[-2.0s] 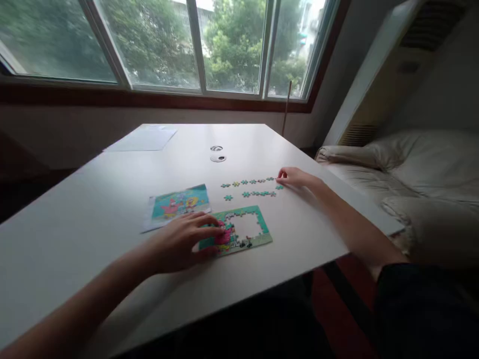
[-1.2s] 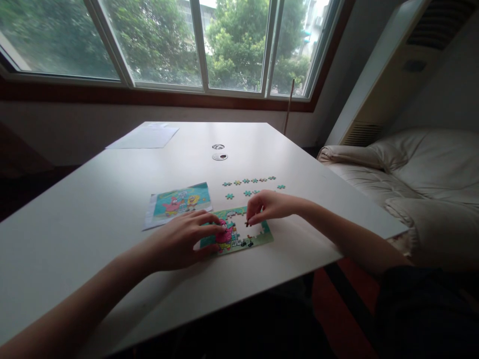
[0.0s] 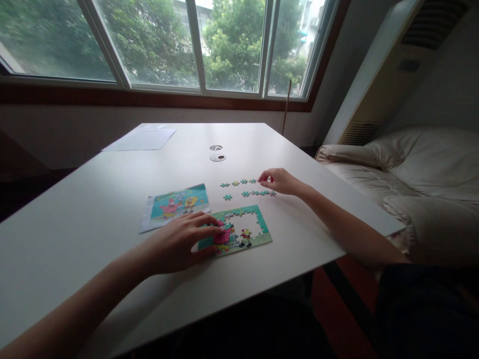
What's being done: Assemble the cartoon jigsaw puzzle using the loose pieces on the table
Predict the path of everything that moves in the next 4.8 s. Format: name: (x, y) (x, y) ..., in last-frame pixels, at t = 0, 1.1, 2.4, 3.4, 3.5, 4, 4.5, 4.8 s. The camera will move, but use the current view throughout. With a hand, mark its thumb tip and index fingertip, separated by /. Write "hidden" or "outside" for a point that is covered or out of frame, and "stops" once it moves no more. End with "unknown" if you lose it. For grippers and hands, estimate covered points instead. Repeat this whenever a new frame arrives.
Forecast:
teal and white jigsaw piece: hidden (268, 179) (238, 231) (237, 235) (237, 235) hidden hidden hidden
left hand: (215, 249)/(227, 237) (216, 247)/(227, 236) (215, 249)/(227, 236) (215, 249)/(227, 237) (216, 249)/(228, 236) (222, 264)/(240, 239) stops
right hand: (262, 184)/(260, 184) (271, 181)/(265, 180) (241, 233)/(239, 230) (247, 224)/(247, 221) (251, 225)/(251, 221) (251, 226)/(252, 221) (264, 183)/(261, 181) (265, 185)/(266, 184)

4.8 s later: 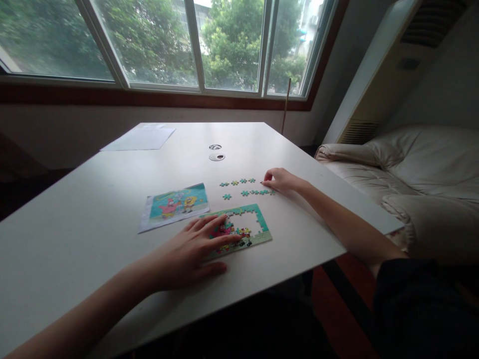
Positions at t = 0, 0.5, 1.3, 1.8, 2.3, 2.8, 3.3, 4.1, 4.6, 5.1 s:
multicolored jigsaw piece: (263, 182) (258, 183) (244, 222) stops
yellow and teal jigsaw piece: (234, 182) (234, 182) (234, 182) (234, 182) (234, 182) (234, 182) (234, 182) (234, 182) (235, 183) (234, 194)
right hand: (264, 184)/(266, 184) (260, 185)/(259, 183) (245, 223)/(240, 220) (244, 222)/(240, 220) (244, 225)/(240, 222) (243, 226)/(240, 221) (247, 207)/(246, 206) (246, 182)/(243, 182) (236, 189)/(235, 185) (236, 197)/(235, 193)

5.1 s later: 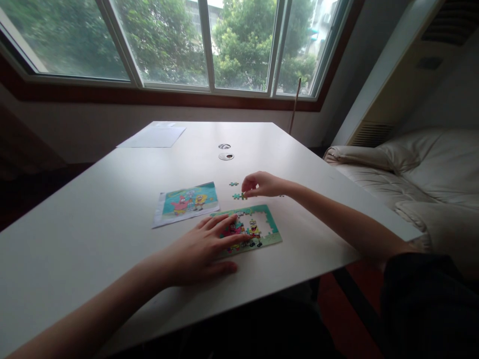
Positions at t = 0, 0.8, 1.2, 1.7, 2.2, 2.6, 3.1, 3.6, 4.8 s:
yellow and teal jigsaw piece: (244, 194) (248, 222) (249, 225) (247, 222) (250, 214) (259, 213) (258, 221) (255, 221) (259, 226)
right hand: (246, 197)/(244, 193) (250, 227)/(247, 223) (256, 212)/(254, 210) (249, 231)/(246, 224) (252, 219)/(250, 215) (265, 220)/(255, 213) (261, 224)/(257, 222) (258, 223)/(254, 220) (269, 183)/(267, 184)

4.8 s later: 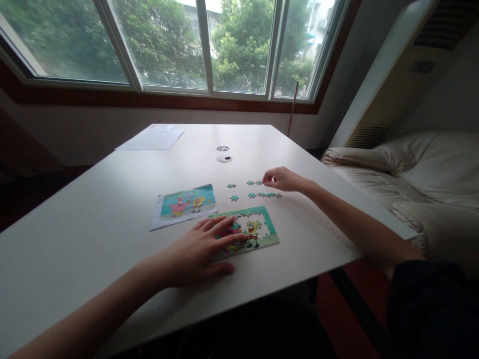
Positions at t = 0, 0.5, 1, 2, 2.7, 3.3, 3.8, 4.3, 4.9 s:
teal jigsaw piece: hidden hidden (285, 189) (268, 186) stops
teal jigsaw piece: (259, 182) (259, 182) (259, 182) (259, 182) (259, 182) (259, 182) (270, 180) (276, 181) (278, 182)
right hand: (267, 185)/(264, 185) (268, 183)/(262, 183) (290, 192)/(288, 189) (274, 188)/(272, 187) (274, 188)/(272, 185) (273, 184)/(264, 180) (274, 181)/(272, 181) (278, 180)/(274, 181) (275, 185)/(277, 182)

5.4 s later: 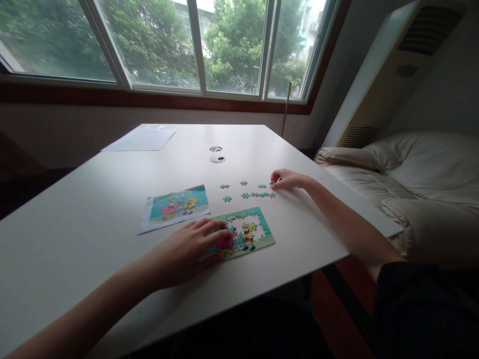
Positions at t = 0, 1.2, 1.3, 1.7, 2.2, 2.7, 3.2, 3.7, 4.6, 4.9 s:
teal jigsaw piece: (272, 183) (240, 223) (237, 226) (234, 228) (235, 227) (238, 219) (236, 222) stops
right hand: (273, 188)/(272, 183) (245, 229)/(239, 221) (241, 232)/(237, 226) (238, 234)/(235, 228) (238, 231)/(234, 225) (241, 221)/(237, 221) (240, 225)/(236, 224) (242, 234)/(240, 228) (243, 229)/(233, 225) (241, 227)/(234, 225)

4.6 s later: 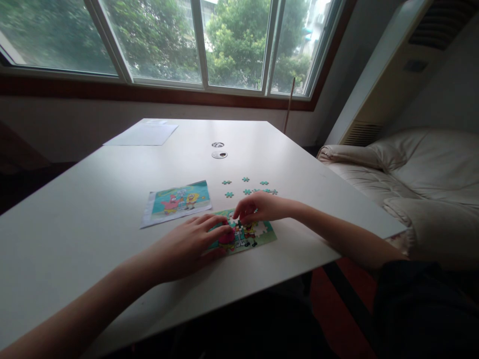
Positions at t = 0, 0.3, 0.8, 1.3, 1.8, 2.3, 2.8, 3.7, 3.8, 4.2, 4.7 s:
teal jigsaw piece: (264, 182) (264, 182) (264, 182) (264, 182) (264, 182) (264, 183) (265, 184) (250, 206) (249, 206) (249, 210) (246, 215)
left hand: (224, 250)/(234, 235) (223, 251)/(234, 234) (223, 251)/(234, 234) (224, 250)/(234, 235) (228, 249)/(240, 233) (230, 260)/(241, 244) (230, 262)/(246, 242) stops
right hand: (244, 225)/(234, 221) (242, 223)/(235, 221) (242, 223)/(237, 223) (241, 224)/(240, 220) (270, 177)/(270, 177) (267, 184)/(265, 182) (268, 186)/(267, 183) (253, 207)/(247, 203) (252, 208)/(249, 204) (252, 213)/(249, 209) (250, 217)/(247, 214)

